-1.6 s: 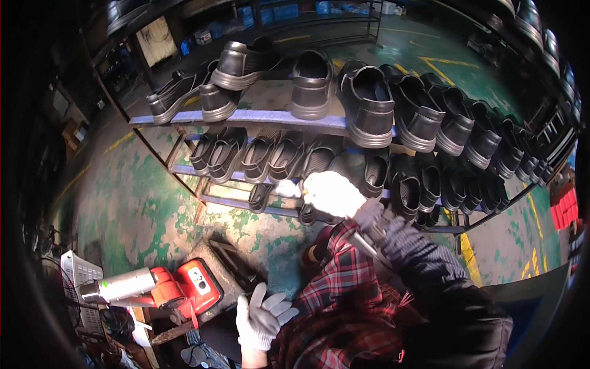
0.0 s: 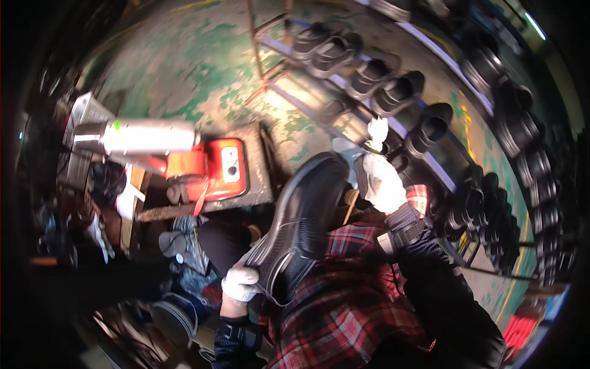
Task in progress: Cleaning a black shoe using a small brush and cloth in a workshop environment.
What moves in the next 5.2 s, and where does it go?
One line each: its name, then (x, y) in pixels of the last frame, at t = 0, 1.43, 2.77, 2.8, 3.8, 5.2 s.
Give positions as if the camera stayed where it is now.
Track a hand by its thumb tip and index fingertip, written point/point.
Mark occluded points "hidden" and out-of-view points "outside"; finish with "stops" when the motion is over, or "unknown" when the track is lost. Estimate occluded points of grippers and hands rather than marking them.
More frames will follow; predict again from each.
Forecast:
black slip-on shoe: (300, 226) (267, 181) (278, 211) (278, 210) (277, 185) (292, 273)
small brush and cloth bundle: (364, 161) (288, 100) (329, 147) (327, 145) (320, 117) (356, 179)
left hand: (253, 274)/(271, 237) (198, 220)/(216, 198) (176, 208)/(213, 194) (178, 207)/(215, 194) (195, 199)/(221, 185) (272, 334)/(261, 284)
right hand: (368, 160)/(363, 159) (282, 104)/(279, 103) (337, 139)/(335, 136) (335, 133)/(328, 132) (321, 101)/(306, 102) (342, 195)/(339, 183)

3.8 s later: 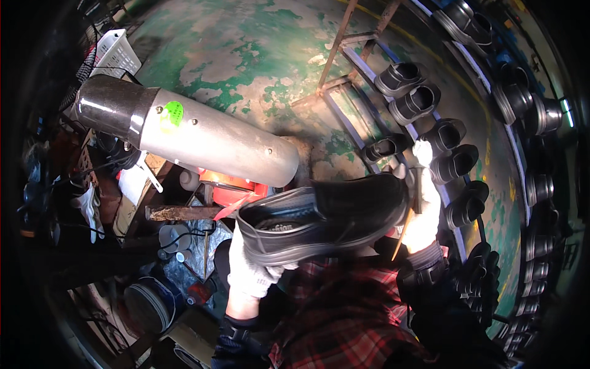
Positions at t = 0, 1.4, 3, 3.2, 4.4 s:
black slip-on shoe: (323, 218) (333, 326) (349, 287) (344, 292) (461, 284)
small brush and cloth bundle: (416, 184) (426, 255) (429, 296) (476, 250) (453, 297)
left hand: (240, 218)/(281, 215) outside/(299, 327) (308, 308)/(359, 299) (311, 322)/(364, 316) (413, 290)/(421, 287)
right hand: (424, 170)/(407, 162) (411, 266)/(410, 254) (414, 301)/(412, 292) (469, 251)/(476, 243) (449, 313)/(453, 302)

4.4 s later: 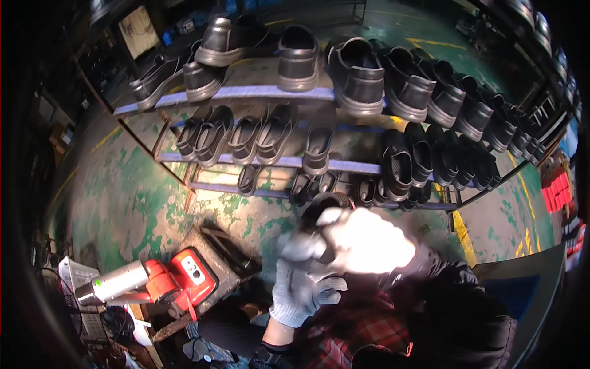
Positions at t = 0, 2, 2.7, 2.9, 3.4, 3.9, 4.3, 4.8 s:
black slip-on shoe: (323, 221) (345, 147) stops
black slip-on shoe: (396, 166) (260, 283) (207, 276) (211, 280) (207, 275) (273, 268) (262, 305) (271, 317)
small brush and cloth bundle: (309, 244) (245, 224) (176, 222) (180, 224) (175, 216) (229, 201) (239, 229) (247, 210)
left hand: (282, 267)/(307, 252) (234, 328)/(239, 306) (191, 323)/(196, 301) (195, 329)/(203, 307) (200, 319)/(204, 298) (233, 313)/(240, 295) (244, 349)/(244, 322) (267, 367)/(249, 348)
right hand: (326, 258)/(318, 246) (243, 223)/(237, 221) (170, 224)/(170, 229) (179, 228)/(176, 229) (168, 212)/(169, 215) (223, 190)/(229, 203) (240, 213)/(230, 228) (239, 231)/(238, 228)

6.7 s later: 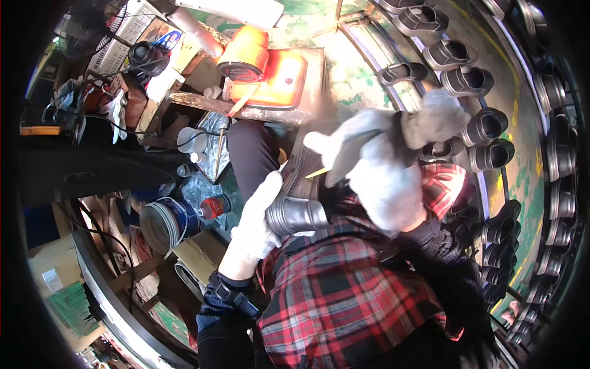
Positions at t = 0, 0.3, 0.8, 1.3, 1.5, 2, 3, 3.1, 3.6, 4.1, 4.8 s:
black slip-on shoe: (302, 180) (299, 157) (312, 156) (311, 162) (307, 187) (305, 229) (301, 225) (300, 222) (325, 182) (449, 218) (505, 185)
small brush and cloth bundle: (387, 138) (356, 194) (415, 190) (418, 167) (332, 187) (320, 183) (306, 185) (321, 171) (422, 175) (458, 249) (511, 220)
left hand: (277, 179)/(304, 172) (252, 171)/(298, 166) (262, 171)/(321, 170) (267, 179)/(325, 174) (269, 197)/(316, 203) (297, 251)/(295, 237) (286, 255)/(285, 248) (284, 257)/(282, 249) (290, 265)/(291, 240) (425, 274)/(441, 264) (344, 196)/(353, 167)
right hand: (374, 149)/(354, 136) (319, 204)/(307, 187) (386, 207)/(365, 201) (392, 182)/(383, 157) (331, 209)/(334, 198) (313, 188)/(308, 192) (305, 204)/(311, 197) (317, 191)/(323, 187) (419, 192)/(411, 191) (456, 243)/(455, 228) (506, 210)/(505, 212)

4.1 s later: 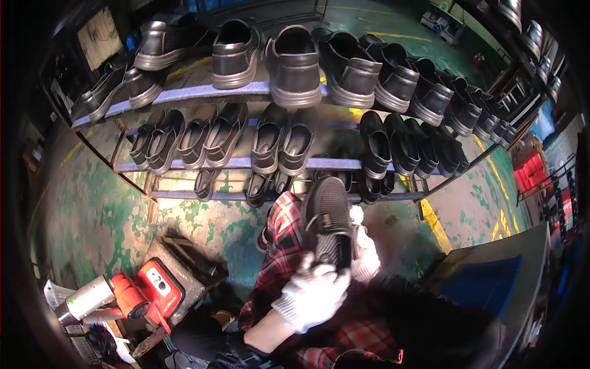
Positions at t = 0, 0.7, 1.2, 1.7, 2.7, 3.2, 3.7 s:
black slip-on shoe: (327, 224) (327, 146) stops
black slip-on shoe: (374, 146) (372, 157) (351, 146) (377, 154) (202, 297) (179, 283) (155, 293)
small brush and cloth bundle: (357, 231) (373, 137) (341, 156) (384, 161) (220, 226) (171, 214) (139, 233)
left hand: (344, 293)/(345, 273) (238, 325)/(222, 307) (231, 323)/(217, 308) (238, 317)/(223, 300) (216, 350)/(209, 313) (167, 324)/(173, 308) (155, 336)/(157, 320)
right hand: (347, 234)/(335, 227) (359, 141)/(361, 142) (344, 165)/(351, 156) (389, 168)/(391, 166) (220, 240)/(214, 231) (163, 212)/(163, 210) (134, 231)/(133, 228)

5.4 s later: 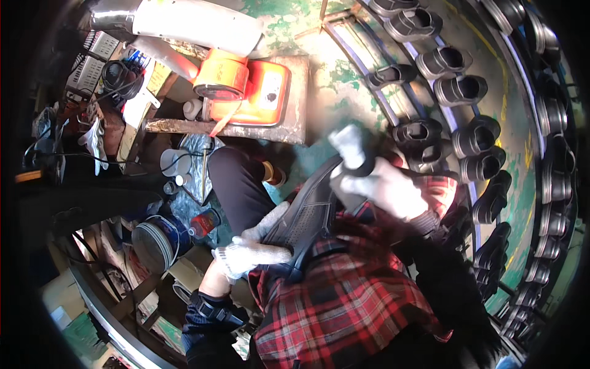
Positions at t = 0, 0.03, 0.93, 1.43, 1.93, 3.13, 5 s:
black slip-on shoe: (306, 220) (306, 224) (312, 236) (313, 241) (315, 241) (310, 214) (450, 238)
small brush and cloth bundle: (353, 166) (345, 176) (326, 239) (355, 188) (395, 184) (343, 218) (444, 261)
left hand: (286, 260)/(285, 209) (289, 261)/(287, 210) (302, 279)/(292, 225) (297, 283)/(292, 230) (291, 288)/(290, 230) (287, 221)/(293, 195) (410, 238)/(417, 239)
right hand: (344, 184)/(336, 173) (337, 193)/(329, 182) (340, 244)/(342, 238) (364, 197)/(370, 193) (384, 180)/(373, 172) (312, 227)/(316, 200) (438, 267)/(447, 244)

